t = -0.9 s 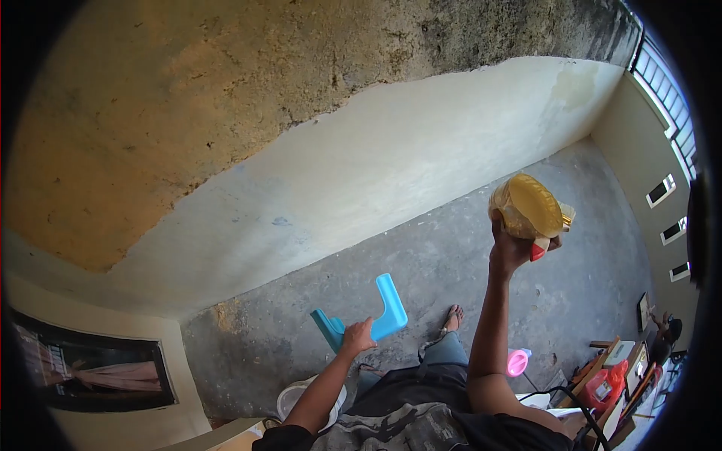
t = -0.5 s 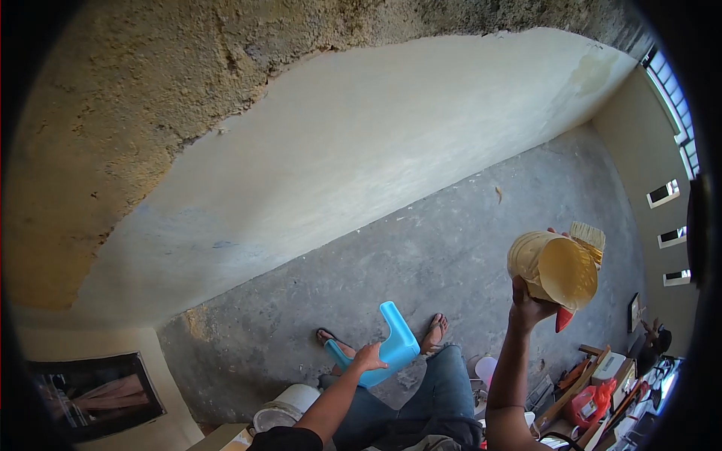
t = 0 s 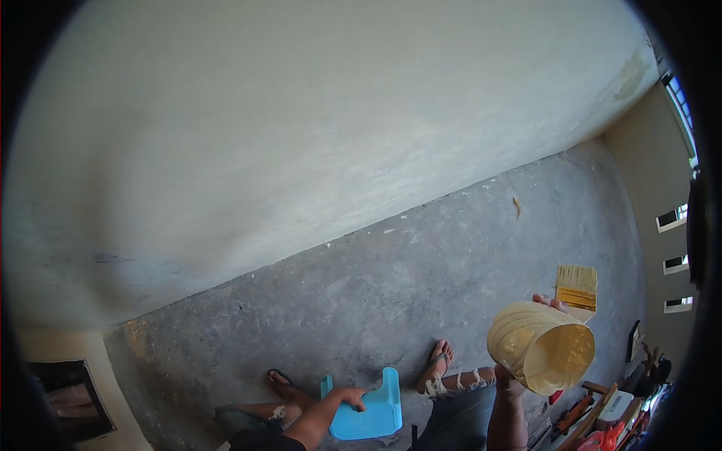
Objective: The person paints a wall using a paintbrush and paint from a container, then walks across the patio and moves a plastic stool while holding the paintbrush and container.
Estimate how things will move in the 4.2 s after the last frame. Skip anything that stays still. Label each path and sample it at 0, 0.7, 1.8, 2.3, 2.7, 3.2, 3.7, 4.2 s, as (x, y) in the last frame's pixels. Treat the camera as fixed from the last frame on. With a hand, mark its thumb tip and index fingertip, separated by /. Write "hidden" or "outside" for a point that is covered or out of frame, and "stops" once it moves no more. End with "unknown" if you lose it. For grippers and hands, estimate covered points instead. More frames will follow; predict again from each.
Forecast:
yellowish plastic paint container: (540, 347) (437, 369) hidden (370, 392) (347, 375) (318, 352) (299, 365) (300, 378)
paintbrush with red-tipped handle: (574, 308) (473, 351) hidden (393, 379) (380, 361) (363, 336) (338, 342) (334, 344)
left hand: (364, 409)/(366, 401) (344, 378)/(343, 370) unknown
right hand: (490, 384)/(564, 310) (436, 390)/(434, 346) unknown

